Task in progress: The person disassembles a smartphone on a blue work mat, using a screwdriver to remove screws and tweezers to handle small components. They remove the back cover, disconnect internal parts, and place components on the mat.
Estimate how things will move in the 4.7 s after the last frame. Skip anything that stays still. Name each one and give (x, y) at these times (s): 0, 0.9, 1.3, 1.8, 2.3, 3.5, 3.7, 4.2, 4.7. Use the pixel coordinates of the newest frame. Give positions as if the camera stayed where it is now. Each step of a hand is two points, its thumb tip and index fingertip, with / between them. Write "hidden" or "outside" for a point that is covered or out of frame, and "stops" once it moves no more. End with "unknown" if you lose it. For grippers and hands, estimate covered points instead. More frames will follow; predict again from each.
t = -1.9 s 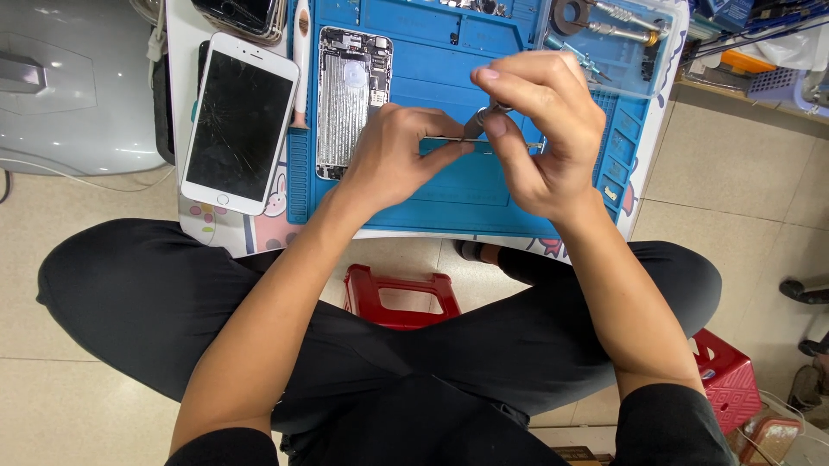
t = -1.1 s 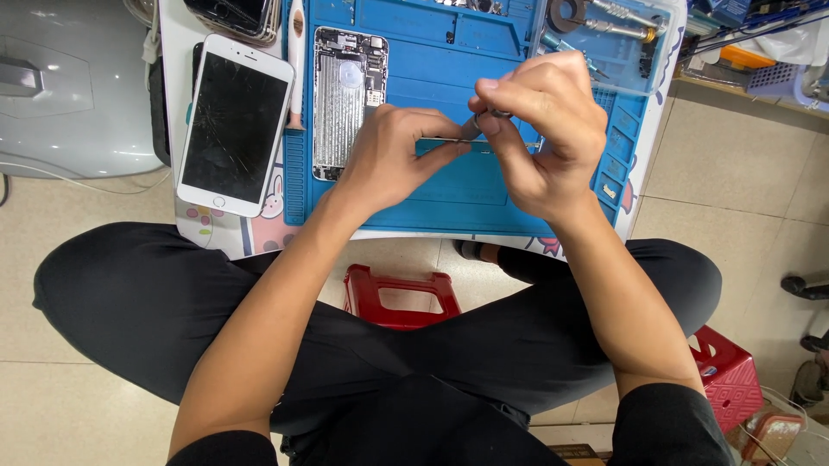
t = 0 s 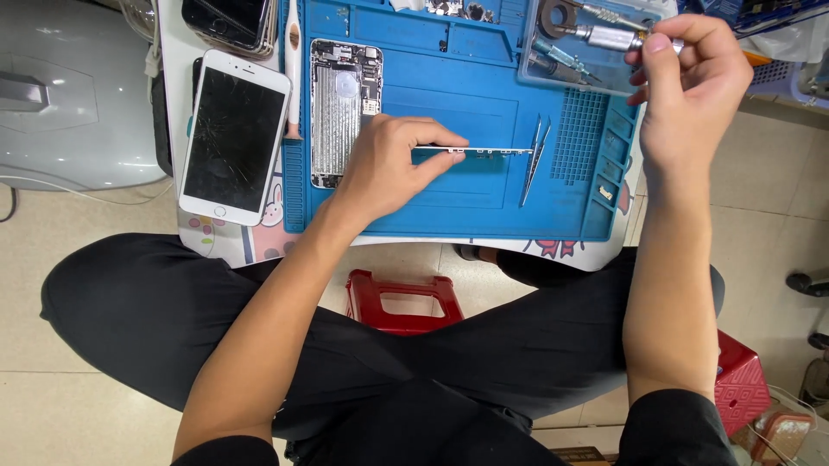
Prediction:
gray metal precision screwdriver: (617, 39) (591, 59) stops
metal tweezers: (534, 160) (534, 160) (534, 160) (534, 160) (561, 173) (663, 156) (661, 157) (666, 157) (597, 172)
thin white phone screen assembly: (466, 149) (461, 162) (476, 169) (489, 168) (491, 160) (490, 160) (491, 159) (490, 159) (491, 166)
left hand: (463, 153)/(468, 142) (453, 162)/(460, 161) (462, 172)/(464, 163) (483, 166)/(486, 164) (480, 157)/(482, 157) (479, 156)/(481, 158) (479, 156)/(481, 158) (480, 157)/(480, 157) (483, 165)/(486, 159)
right hand: (656, 35)/(656, 31) (613, 78)/(600, 74) (517, 177)/(510, 174) (559, 157)/(536, 149) (573, 153)/(566, 149) (639, 154)/(642, 147) (638, 154)/(641, 147) (641, 153)/(643, 146) (558, 168)/(559, 162)

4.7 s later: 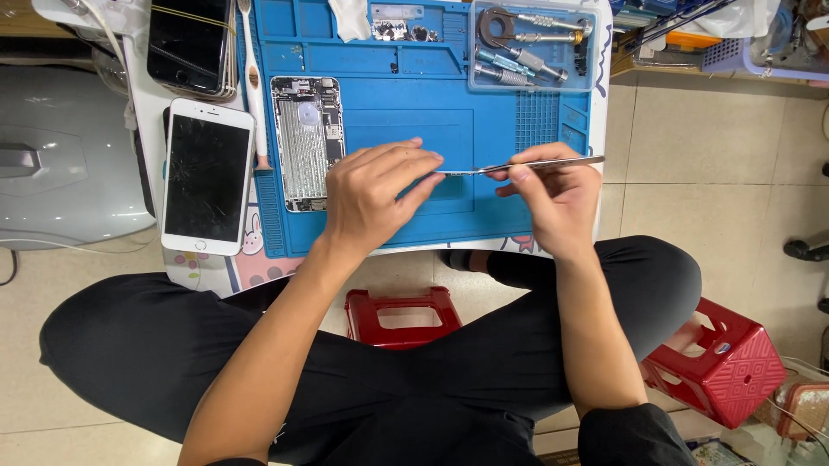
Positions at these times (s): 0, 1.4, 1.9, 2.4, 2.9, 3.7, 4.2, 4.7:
metal tweezers: (541, 164) (508, 190) (497, 192) (494, 197) (495, 187) (500, 174) stops
right hand: (509, 165)/(511, 160) (466, 184)/(470, 184) (464, 181)/(463, 185) (461, 181)/(459, 187) (460, 178)/(462, 182) (470, 172)/(475, 175) stops

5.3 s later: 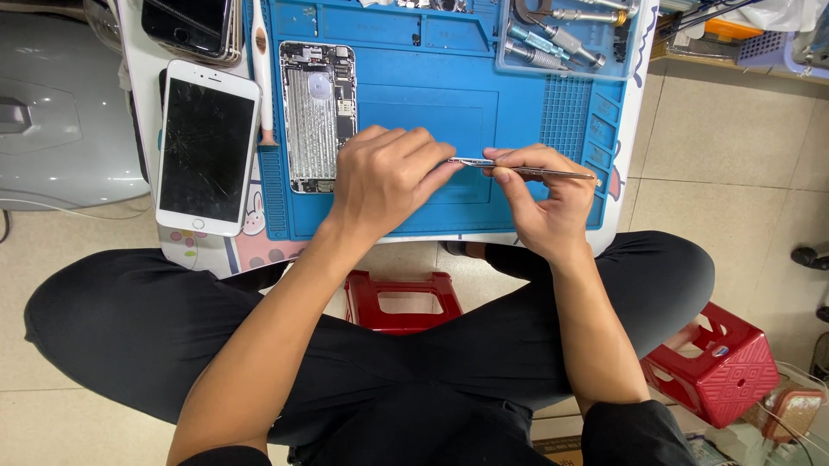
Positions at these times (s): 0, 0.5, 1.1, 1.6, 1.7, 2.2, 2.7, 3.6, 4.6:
gray metal precision screwdriver: (569, 43) (569, 43) (569, 43) (569, 43) (569, 43) (570, 44) (594, 31) (545, 95) (506, 119)
metal tweezers: (534, 171) (534, 172) (558, 160) (536, 146) (532, 146) (527, 153) stops
left hand: (459, 161)/(451, 157) (458, 161)/(451, 157) (460, 162)/(451, 157) (459, 157)/(452, 155) (459, 158)/(452, 156) (457, 146)/(452, 148) stops
right hand: (492, 165)/(494, 168) (491, 164)/(494, 167) (516, 149)/(523, 145) (546, 145)/(527, 135) (544, 146)/(526, 137) (581, 62)/(577, 42) (595, 40)/(600, 27) (524, 110)/(530, 79) (478, 137)/(527, 86)

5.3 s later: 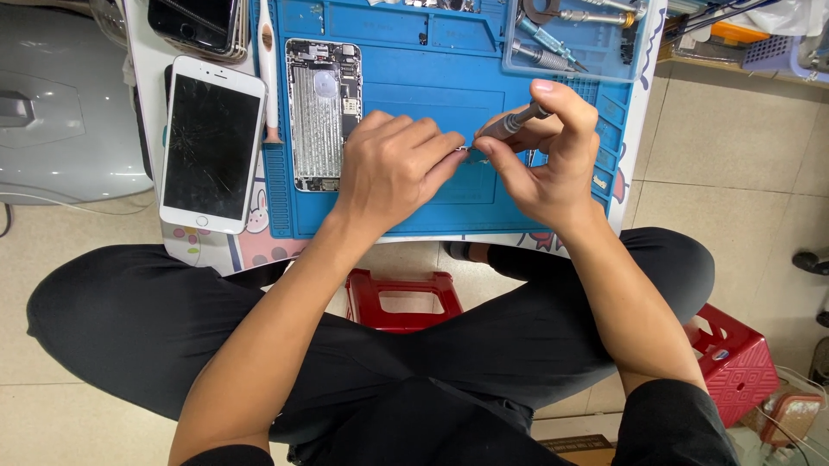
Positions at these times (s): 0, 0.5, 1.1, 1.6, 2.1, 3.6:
gray metal precision screwdriver: (510, 123) (510, 124) (500, 130) (493, 129) (497, 136) (512, 129)
right hand: (482, 137)/(536, 95) (483, 137)/(535, 93) (498, 138)/(526, 97) (521, 114)/(511, 99) (494, 126)/(524, 120) (535, 114)/(560, 105)

